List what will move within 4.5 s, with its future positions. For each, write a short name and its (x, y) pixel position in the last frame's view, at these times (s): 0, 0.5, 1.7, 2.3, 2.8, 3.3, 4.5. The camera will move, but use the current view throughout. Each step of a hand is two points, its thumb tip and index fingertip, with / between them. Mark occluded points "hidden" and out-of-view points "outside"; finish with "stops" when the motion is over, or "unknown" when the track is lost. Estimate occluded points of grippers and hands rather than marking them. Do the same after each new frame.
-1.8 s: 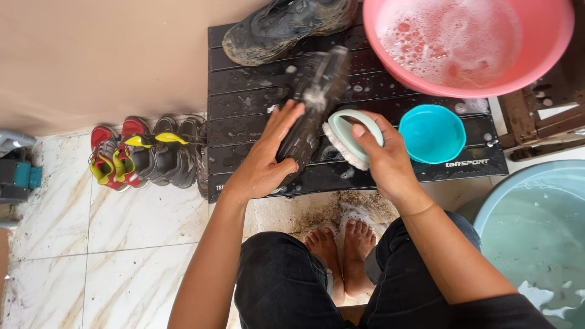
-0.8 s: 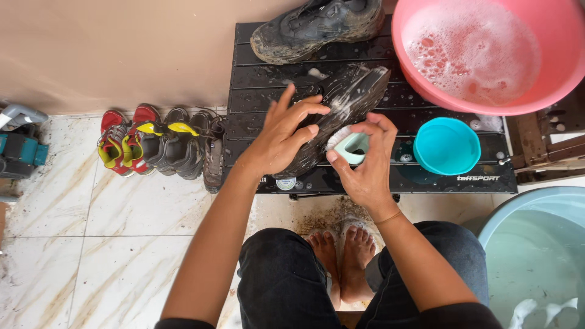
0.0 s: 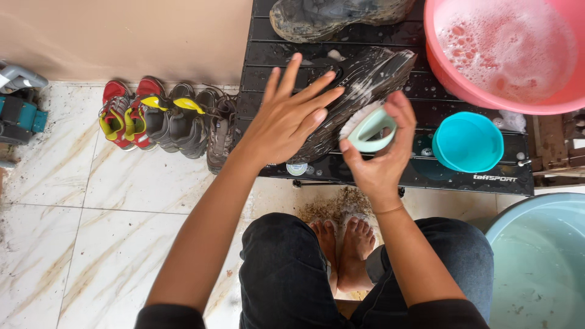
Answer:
black shoe with soapy sole: (347, 99) (351, 97) (358, 93) (360, 94) (355, 95) (362, 93) (364, 94)
mint green scrub brush: (370, 128) (351, 139) (343, 141) (316, 160) (355, 132) (353, 138) (343, 152)
left hand: (325, 118)/(343, 92) (331, 106)/(355, 91) (336, 108)/(358, 92) (337, 110)/(357, 93) (335, 110)/(355, 93) (339, 109)/(359, 93) (341, 113)/(360, 94)
right hand: (345, 144)/(387, 110) (323, 156)/(358, 128) (315, 160)/(363, 121) (292, 184)/(308, 170) (327, 143)/(374, 121) (329, 148)/(384, 123) (314, 160)/(344, 144)

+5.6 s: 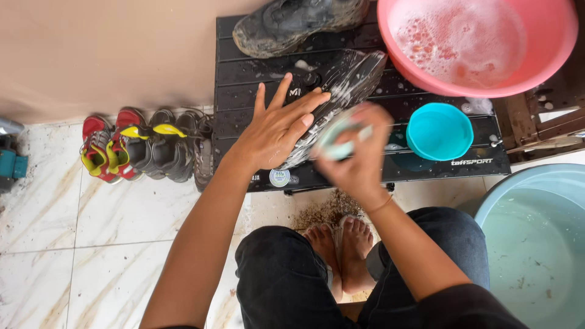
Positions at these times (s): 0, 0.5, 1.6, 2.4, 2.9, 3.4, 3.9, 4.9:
black shoe with soapy sole: (331, 99) (333, 99) (331, 101) (332, 95) (334, 100) (340, 114) (335, 108) (339, 103)
mint green scrub brush: (340, 137) (342, 137) (359, 110) (339, 136) (372, 124) (367, 130) (348, 139) (333, 156)
left hand: (312, 122)/(328, 100) (319, 125)/(331, 99) (319, 128)/(330, 99) (315, 121)/(329, 95) (312, 152)/(299, 121) (297, 146)/(297, 127) (306, 151)/(308, 123) (323, 128)/(337, 99)
right hand: (316, 151)/(344, 153) (319, 146)/(347, 152) (336, 126)/(366, 122) (313, 159)/(336, 141) (361, 135)/(386, 133) (352, 143)/(376, 118) (325, 149)/(352, 147) (315, 173)/(319, 169)

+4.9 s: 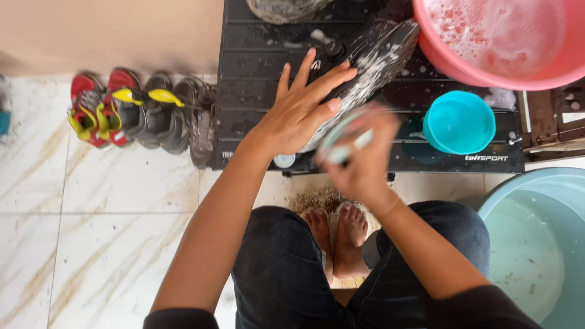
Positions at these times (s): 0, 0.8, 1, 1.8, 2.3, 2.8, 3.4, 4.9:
black shoe with soapy sole: (358, 80) (359, 81) (357, 75) (351, 75) (347, 78) (352, 73) (349, 77) (345, 82)
mint green scrub brush: (346, 139) (373, 114) (365, 118) (347, 129) (333, 142) (336, 144) (349, 130) (377, 64)
left hand: (339, 106)/(356, 77) (341, 113)/(352, 79) (329, 103)/(342, 72) (319, 100)/(335, 70) (313, 102)/(330, 72) (320, 99)/(334, 69) stops
right hand: (324, 155)/(329, 152) (347, 128)/(374, 120) (342, 133)/(353, 126) (321, 143)/(334, 137) (315, 167)/(330, 159) (317, 168)/(330, 158) (331, 145)/(345, 139) (351, 76)/(376, 68)

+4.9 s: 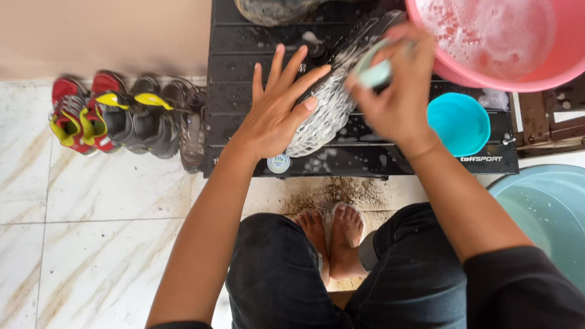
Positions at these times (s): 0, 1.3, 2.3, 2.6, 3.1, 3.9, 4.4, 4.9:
black shoe with soapy sole: (342, 84) (347, 79) (348, 75) (308, 73) (322, 113) (312, 121) (314, 126) (318, 122)
mint green scrub brush: (375, 66) (311, 143) (397, 117) (418, 111) (397, 111) (362, 94) (339, 133) (343, 138)
left hand: (316, 106)/(330, 73) (315, 94)/(331, 70) (358, 80)/(333, 69) (305, 116)/(287, 106) (334, 144)/(350, 77) (317, 155)/(340, 81) (311, 171)/(339, 86) (311, 169)/(343, 84)
right hand: (348, 78)/(373, 70) (289, 165)/(301, 157) (394, 123)/(403, 125) (412, 112)/(425, 119) (379, 116)/(414, 95) (341, 110)/(369, 87) (317, 171)/(330, 142) (322, 169)/(342, 147)

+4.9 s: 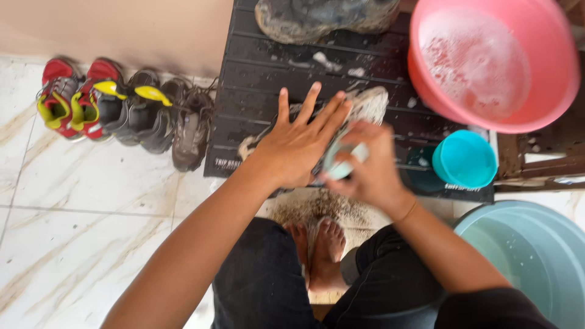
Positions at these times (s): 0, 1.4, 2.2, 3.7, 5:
black shoe with soapy sole: (320, 139) (321, 142) (320, 143) (318, 142) (389, 98)
mint green scrub brush: (343, 157) (347, 160) (378, 139) (361, 159) (404, 135)
left hand: (307, 183)/(348, 108) (307, 186)/(350, 108) (303, 186)/(349, 108) (291, 183)/(350, 108) (395, 91)/outside
right hand: (320, 184)/(341, 165) (325, 174)/(350, 163) (361, 146)/(388, 143) (339, 177)/(356, 172) (419, 140)/(416, 139)

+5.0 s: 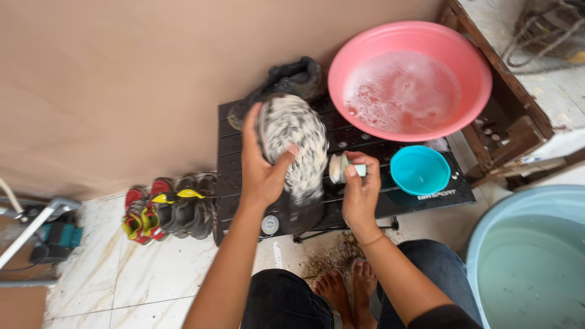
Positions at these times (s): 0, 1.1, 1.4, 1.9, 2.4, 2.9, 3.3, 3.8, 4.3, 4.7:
black shoe with soapy sole: (294, 155) (275, 180) (291, 181) (294, 199) (308, 189) (307, 194) (292, 191) (304, 185) (323, 183) (317, 184)
mint green scrub brush: (346, 169) (314, 156) (263, 183) (262, 180) (272, 144) (265, 158) (289, 132) (315, 137) stops
small teal bowl: (420, 170) (420, 170) (420, 170) (420, 170) (420, 170) (420, 170) (420, 170) (420, 170) (430, 163) (368, 153)
left hand: (295, 150)/(258, 107) (269, 216)/(227, 166) (276, 214)/(245, 162) (274, 213)/(241, 149) (284, 212)/(249, 143) (287, 214)/(247, 144) (266, 229)/(227, 168) (272, 224)/(258, 175) (292, 219)/(267, 168) (283, 224)/(266, 174)
right hand: (353, 170)/(358, 169) (295, 177)/(304, 155) (254, 220)/(255, 199) (251, 214)/(250, 197) (258, 179)/(262, 158) (250, 186)/(248, 165) (270, 138)/(287, 130) (411, 191)/(450, 139) (418, 188)/(445, 140) (374, 192)/(370, 125)

